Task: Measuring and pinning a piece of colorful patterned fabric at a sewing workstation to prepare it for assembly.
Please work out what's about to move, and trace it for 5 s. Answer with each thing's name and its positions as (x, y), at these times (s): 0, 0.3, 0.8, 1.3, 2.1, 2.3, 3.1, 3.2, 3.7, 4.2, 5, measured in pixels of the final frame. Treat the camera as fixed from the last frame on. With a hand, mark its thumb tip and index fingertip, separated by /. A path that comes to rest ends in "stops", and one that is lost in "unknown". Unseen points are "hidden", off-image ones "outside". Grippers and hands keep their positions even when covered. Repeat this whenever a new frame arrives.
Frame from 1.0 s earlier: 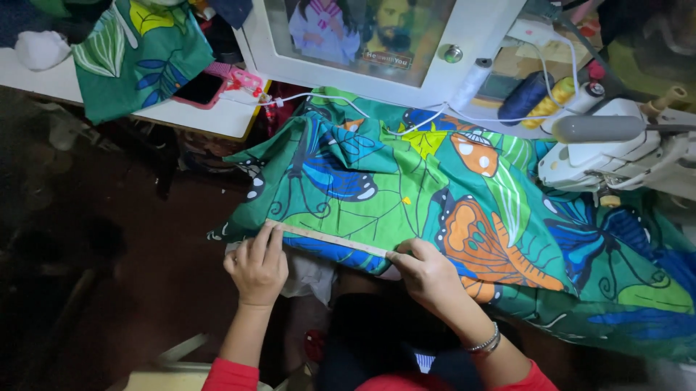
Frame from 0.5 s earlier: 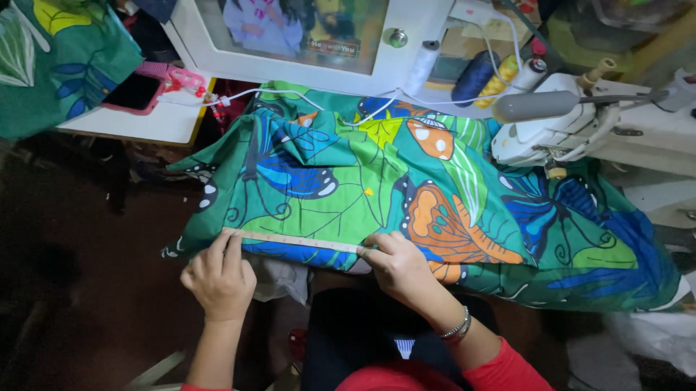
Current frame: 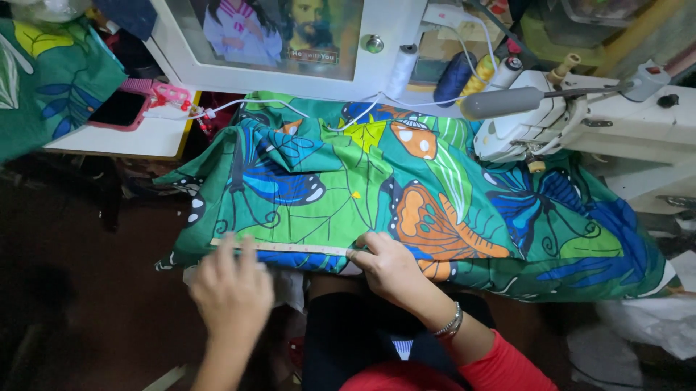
left hand: (264, 271)/(253, 241) (346, 280)/(341, 254) (346, 274)/(347, 256) (345, 268)/(350, 254) (348, 267)/(352, 255) (348, 267)/(352, 254) (348, 276)/(352, 261) (348, 274)/(352, 259) (343, 272)/(352, 259) (344, 271)/(352, 259) (343, 266)/(354, 257)
right hand: (362, 255)/(348, 252) (362, 258)/(345, 252) (354, 200)/(366, 198) (357, 201)/(365, 198) (358, 244)/(355, 243) (359, 242)/(360, 243) (350, 255)/(361, 245) (354, 254)/(361, 247) (352, 240)/(358, 245) stops

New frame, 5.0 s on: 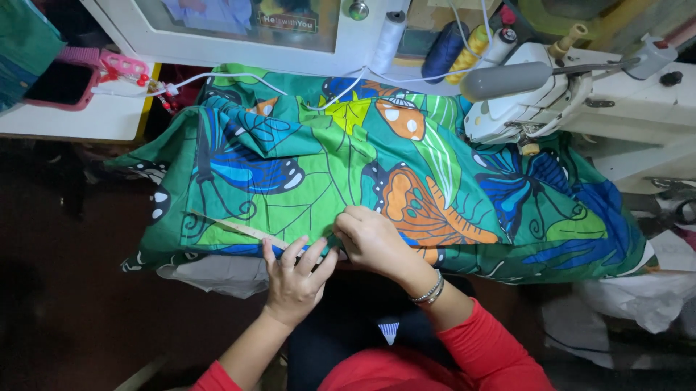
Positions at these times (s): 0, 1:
right hand: (338, 236)/(344, 237) (373, 218)/(374, 217)

